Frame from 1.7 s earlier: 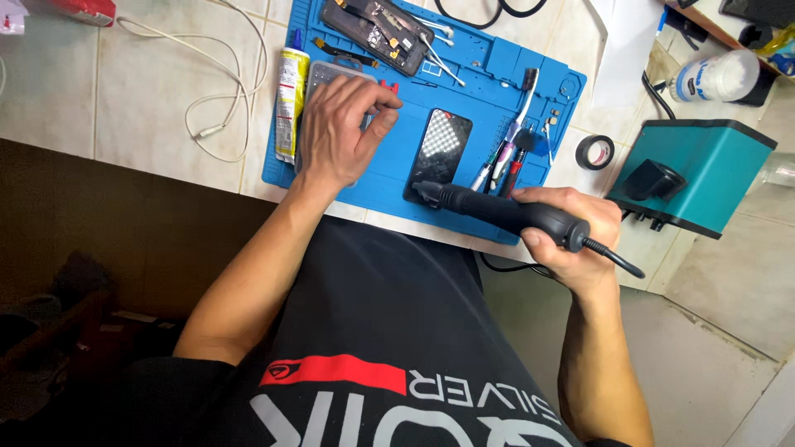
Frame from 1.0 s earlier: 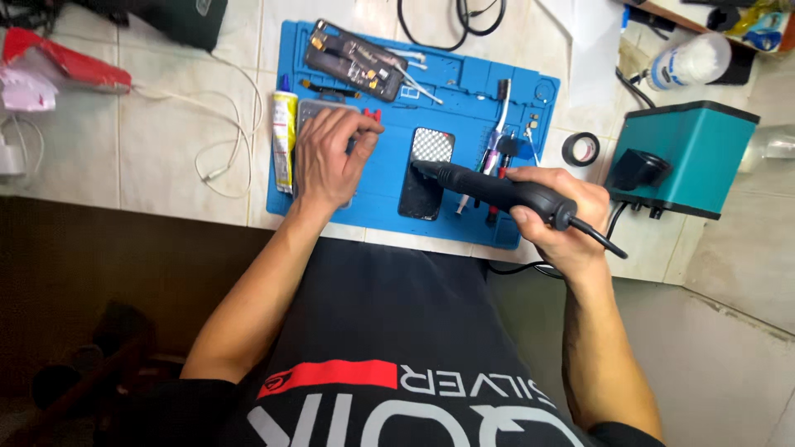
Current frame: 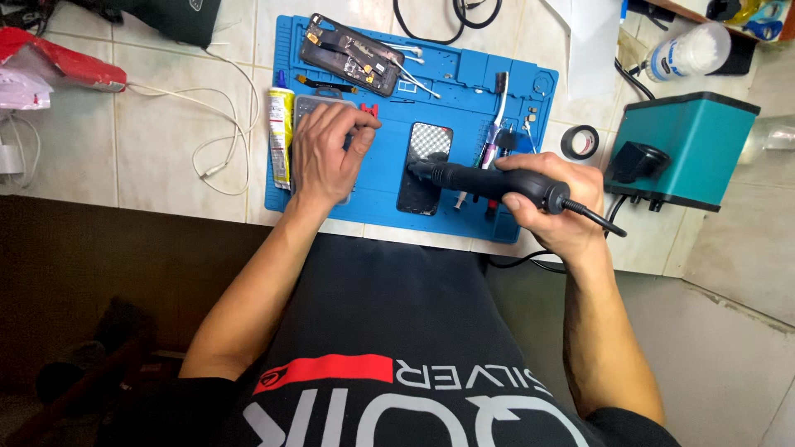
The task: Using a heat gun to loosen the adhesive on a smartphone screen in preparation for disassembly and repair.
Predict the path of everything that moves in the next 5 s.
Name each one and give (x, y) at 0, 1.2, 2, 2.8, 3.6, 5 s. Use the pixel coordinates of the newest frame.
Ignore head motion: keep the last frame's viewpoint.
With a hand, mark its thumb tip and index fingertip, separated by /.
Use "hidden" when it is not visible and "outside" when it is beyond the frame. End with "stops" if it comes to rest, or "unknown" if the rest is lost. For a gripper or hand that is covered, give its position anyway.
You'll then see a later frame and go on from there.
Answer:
black hot air gun: (491, 184) (492, 147) (500, 145) (509, 149) (521, 150) (538, 162)
right hand: (502, 189)/(501, 162) (506, 154)/(510, 126) (516, 152)/(521, 126) (530, 152)/(534, 127) (543, 152)/(549, 127) (568, 166)/(565, 144)

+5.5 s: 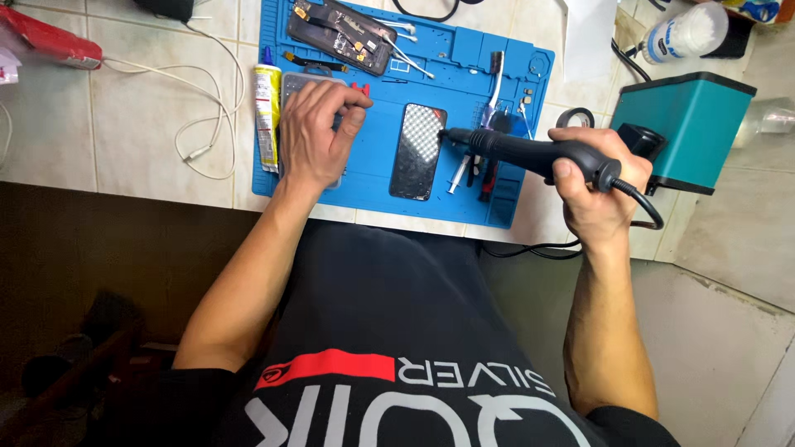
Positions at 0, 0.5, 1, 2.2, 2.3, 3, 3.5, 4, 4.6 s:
black hot air gun: (529, 154) (525, 167) (523, 176) (511, 202) (509, 203) (489, 202) (480, 199) stops
right hand: (561, 159)/(558, 136) (555, 173)/(552, 149) (549, 181)/(545, 159) (541, 202)/(531, 186) (537, 202)/(528, 186) (515, 204)/(508, 186) (507, 203)/(499, 182) (496, 201)/(491, 175) (502, 199)/(495, 169)

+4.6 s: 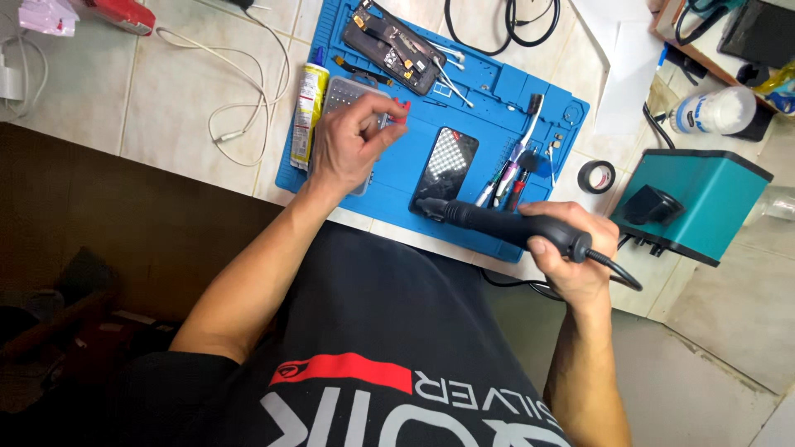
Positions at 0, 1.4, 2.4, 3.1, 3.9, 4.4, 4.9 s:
black hot air gun: (504, 226) (505, 224) (501, 227) (512, 217) (518, 207) (519, 204) (523, 196)
left hand: (404, 125)/(401, 118) (408, 123)/(382, 139) (388, 113)/(370, 146) (410, 131)/(383, 148) (401, 142)/(368, 148) (402, 143)/(372, 147) (404, 143)/(376, 147)
right hand: (529, 236)/(524, 205) (530, 233)/(524, 204) (529, 237)/(524, 208) (540, 230)/(538, 197) (543, 222)/(543, 189) (552, 216)/(547, 187) (552, 211)/(550, 179)

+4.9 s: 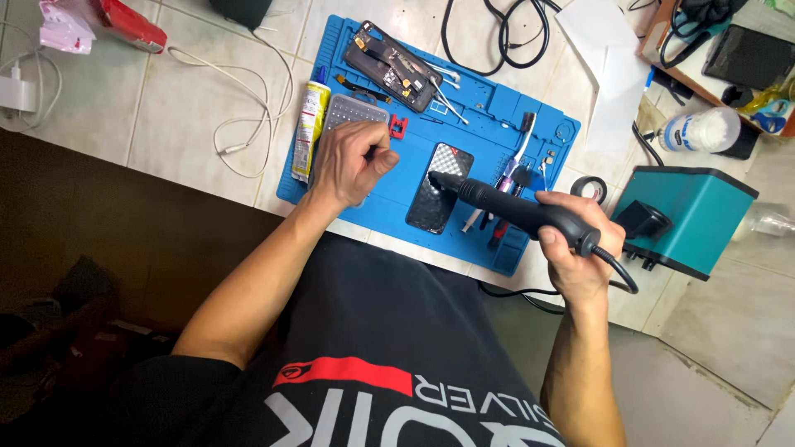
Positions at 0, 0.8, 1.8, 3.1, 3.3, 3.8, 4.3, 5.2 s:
black hot air gun: (515, 210) (517, 204) (507, 214) (525, 182) (524, 180) (527, 181) (538, 188) (550, 198)
right hand: (543, 225)/(541, 194) (538, 223)/(542, 190) (525, 226)/(527, 197) (559, 186)/(557, 161) (558, 183)/(558, 162) (564, 185)/(562, 163) (570, 197)/(566, 174) (586, 204)/(581, 184)

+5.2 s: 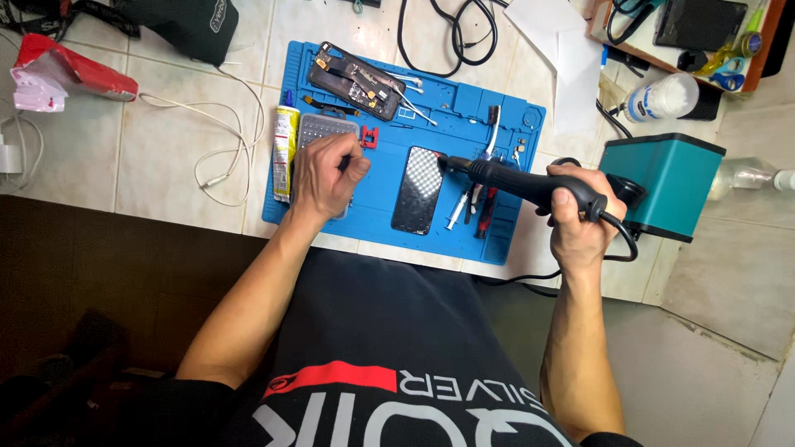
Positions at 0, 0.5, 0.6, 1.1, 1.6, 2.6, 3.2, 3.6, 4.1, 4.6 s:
black hot air gun: (520, 185) (527, 186) (526, 190) (525, 203) (523, 215) (512, 238) (495, 238) (492, 236) (484, 235) (477, 234)
right hand: (554, 185)/(548, 168) (558, 188)/(555, 168) (558, 193)/(554, 174) (563, 206)/(556, 188) (555, 214)/(548, 194) (539, 232)/(530, 214) (522, 233)/(514, 215) (518, 230)/(510, 212) (509, 232)/(502, 212) (499, 235)/(494, 212)

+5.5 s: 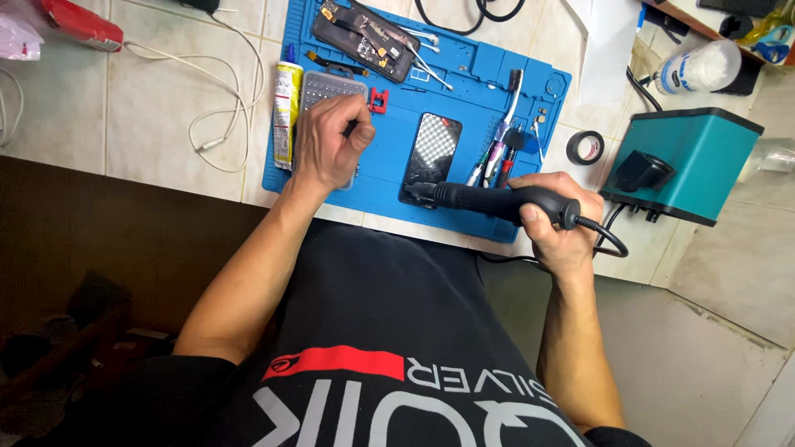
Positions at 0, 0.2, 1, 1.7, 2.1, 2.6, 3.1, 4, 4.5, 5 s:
black hot air gun: (493, 202) (496, 200) (500, 187) (506, 162) (510, 148) (518, 149) (532, 158) (546, 171) (537, 201) (529, 218)
right hand: (520, 203)/(514, 179) (523, 202)/(517, 176) (519, 198)/(521, 167) (525, 172)/(527, 144) (529, 157)/(532, 131) (543, 154)/(541, 128) (563, 164)/(564, 141) (579, 180)/(578, 161) (568, 209)/(564, 184) (557, 218)/(551, 195)

